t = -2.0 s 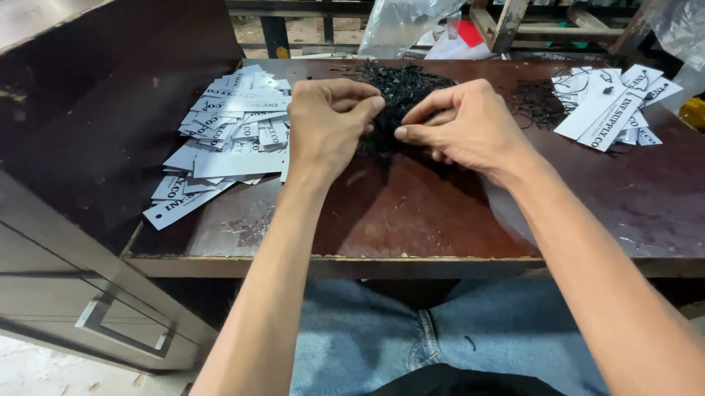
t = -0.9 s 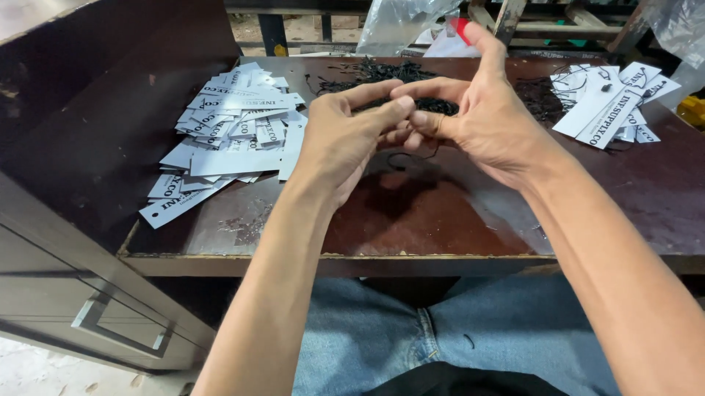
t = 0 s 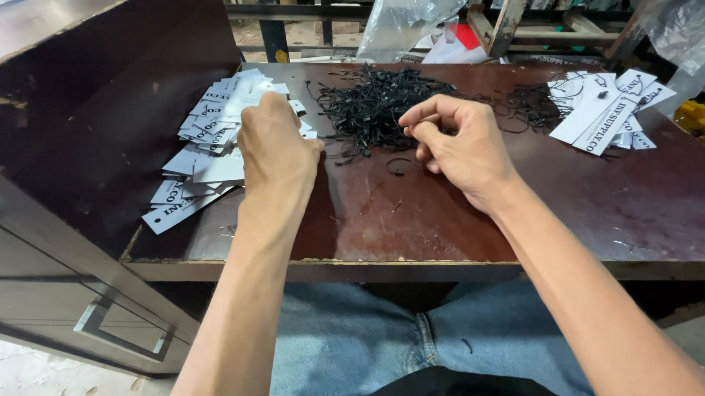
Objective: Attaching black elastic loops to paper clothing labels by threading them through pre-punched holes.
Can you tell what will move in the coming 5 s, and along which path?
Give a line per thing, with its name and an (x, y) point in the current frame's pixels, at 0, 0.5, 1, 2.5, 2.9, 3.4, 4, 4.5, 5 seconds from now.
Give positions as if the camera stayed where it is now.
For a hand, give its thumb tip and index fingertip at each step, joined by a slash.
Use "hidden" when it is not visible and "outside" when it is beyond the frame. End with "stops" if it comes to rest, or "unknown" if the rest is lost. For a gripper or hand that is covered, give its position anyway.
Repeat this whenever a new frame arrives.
white paper clothing label: hidden (318, 128) (382, 150) (404, 161) (408, 161) (406, 162) (381, 118) (348, 105) (396, 132)
black elastic loop string: (399, 161) (398, 158) (408, 129) (400, 114) (399, 118) (396, 126) (395, 103) (373, 107) (387, 129)
left hand: (307, 146)/(291, 130) (311, 107)/(321, 115) (372, 126)/(378, 106) (393, 126)/(391, 114) (398, 124)/(398, 114) (408, 125)/(395, 100) (351, 98)/(338, 93) (313, 97)/(302, 87) (368, 104)/(359, 91)
right hand: (415, 131)/(401, 120) (405, 139)/(398, 123) (408, 112)/(405, 111) (396, 114)/(386, 115) (391, 130)/(394, 107) (392, 125)/(397, 114) (446, 91)/(449, 86) (459, 103)/(459, 89) (410, 119)/(404, 108)

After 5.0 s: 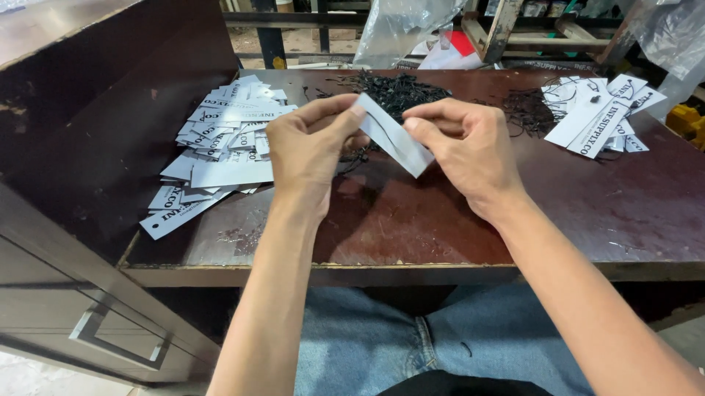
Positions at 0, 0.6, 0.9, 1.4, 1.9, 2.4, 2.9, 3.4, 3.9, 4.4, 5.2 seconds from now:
white paper clothing label: (393, 135) (366, 116) (438, 56) (621, 96) (605, 131) stops
black elastic loop string: (384, 133) (354, 123) (434, 49) hidden hidden hidden hidden hidden hidden hidden hidden
black elastic loop string: hidden hidden hidden hidden hidden hidden (390, 122) (384, 133) (369, 143) (369, 143) (394, 122)
left hand: (365, 109)/(357, 96) (339, 94)/(326, 83) (327, 86)/(318, 83) (332, 95)/(340, 101) (329, 120)/(335, 113) (356, 140)/(363, 122) (359, 134)/(358, 104) (345, 128)/(352, 113) (271, 116)/(279, 105) (261, 96)/(269, 100) (393, 130)/(401, 112)
right hand: (407, 123)/(401, 112) (399, 140)/(397, 133) (434, 112)/(437, 110) (573, 73)/(571, 97) (378, 139)/(368, 132) (399, 141)/(399, 132) (395, 120)/(391, 117) (389, 131)/(388, 127) (387, 129)/(381, 126) (380, 128)/(381, 125) (397, 103)/(394, 109)

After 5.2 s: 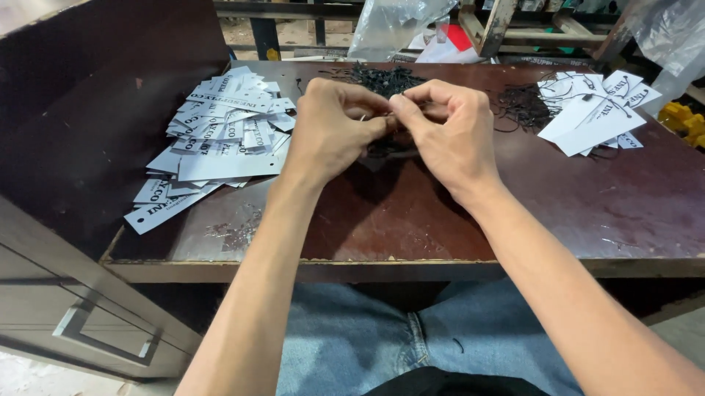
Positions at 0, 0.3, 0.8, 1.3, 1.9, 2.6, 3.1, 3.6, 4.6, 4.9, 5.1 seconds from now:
white paper clothing label: hidden hidden hidden hidden hidden (329, 168) (364, 168) (370, 167) (381, 162) (385, 160) (386, 155)
black elastic loop string: (388, 117) (389, 106) (361, 93) (434, 88) (432, 97) (413, 138) (405, 136) (392, 119) hidden hidden hidden
left hand: (387, 125)/(396, 107) (364, 116)/(377, 110) (306, 76)/(316, 69) (291, 77)/(302, 76) (354, 137)/(365, 155) (341, 123)/(300, 79) (383, 120)/(365, 114) (370, 130)/(363, 114) (376, 119)/(367, 114) (375, 117)/(365, 109) (369, 112)/(357, 108)
right hand: (391, 97)/(388, 103) (426, 75)/(416, 81) (387, 111)/(385, 120) (411, 87)/(402, 99) (454, 84)/(450, 95) (403, 94)/(410, 105) (389, 115)/(400, 117) (385, 118)/(386, 111) (366, 124)/(366, 115) stops

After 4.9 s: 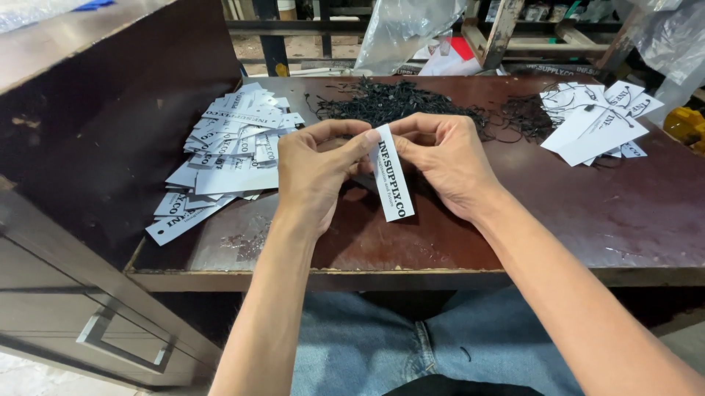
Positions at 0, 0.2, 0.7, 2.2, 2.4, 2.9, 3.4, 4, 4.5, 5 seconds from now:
white paper clothing label: (390, 174) (396, 164) (402, 157) (396, 176) (400, 175) (369, 150) (360, 143) (444, 124) (562, 119) (558, 126)
black elastic loop string: hidden hidden (388, 133) (384, 142) (381, 137) (387, 112) (391, 124) hidden hidden hidden
left hand: (380, 133)/(370, 126) (374, 129)/(363, 125) (380, 133)/(370, 123) (387, 140)/(382, 127) (385, 138)/(369, 118) (352, 122)/(338, 105) (342, 118)/(326, 100) (370, 129)/(358, 110) (374, 133)/(373, 127) (370, 136)/(371, 126)
right hand: (374, 137)/(374, 131) (373, 140)/(371, 134) (376, 131)/(370, 133) (365, 147)/(367, 135) (371, 145)/(371, 134) (421, 93)/(422, 91) (449, 127)/(455, 116) (429, 125)/(438, 110) (549, 119)/(584, 124) (453, 129)/(461, 114)

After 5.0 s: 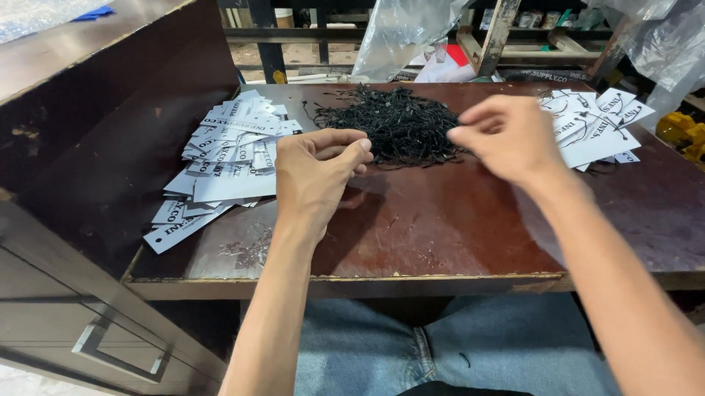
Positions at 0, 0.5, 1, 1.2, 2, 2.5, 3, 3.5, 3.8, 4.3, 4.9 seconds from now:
black elastic loop string: hidden hidden (377, 157) (383, 163) (392, 136) (352, 131) (318, 136) (311, 133) (321, 143) (339, 160) (363, 182)
left hand: (367, 144)/(368, 134) (365, 138)/(369, 134) (370, 161)/(376, 139) (380, 166)/(376, 140) (364, 141)/(362, 127) (339, 121)/(339, 125) (306, 118)/(309, 117) (299, 122)/(300, 123) (269, 119)/(272, 119) (345, 128)/(347, 118) (351, 130)/(353, 136)
right hand: (449, 137)/(457, 122) (409, 134)/(399, 122) (381, 165)/(383, 126) (379, 151)/(393, 124) (422, 127)/(430, 116) (395, 150)/(400, 131) (399, 139)/(390, 129) (398, 144)/(405, 132) (424, 144)/(415, 136) (419, 150)/(402, 136) (382, 170)/(360, 153)

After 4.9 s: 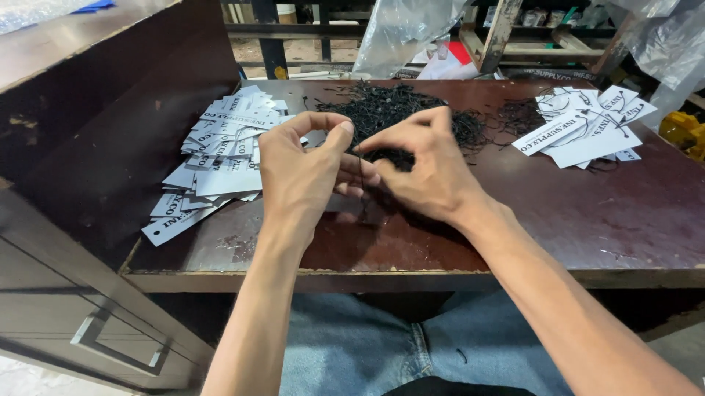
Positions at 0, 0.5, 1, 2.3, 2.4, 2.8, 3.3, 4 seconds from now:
white paper clothing label: (230, 181) (230, 181) (230, 181) (241, 177) (249, 174) (311, 168) (325, 171) (332, 186)
black elastic loop string: (361, 176) (357, 176) (355, 173) (321, 215) (322, 214) (352, 192) (363, 175) (370, 170)
left hand: (350, 124)/(352, 129) (315, 116)/(320, 114) (338, 141)/(344, 146) (258, 186)/(256, 180) (252, 170)/(251, 171) (311, 151)/(322, 149) (335, 138)/(335, 123) (348, 146)/(348, 156)
right hand: (381, 165)/(360, 148) (378, 138)/(399, 175) (353, 130)/(351, 136) (347, 156)/(345, 166) (346, 164)/(342, 163) (346, 160)/(342, 148) (356, 144)/(356, 128) (361, 144)/(355, 123)

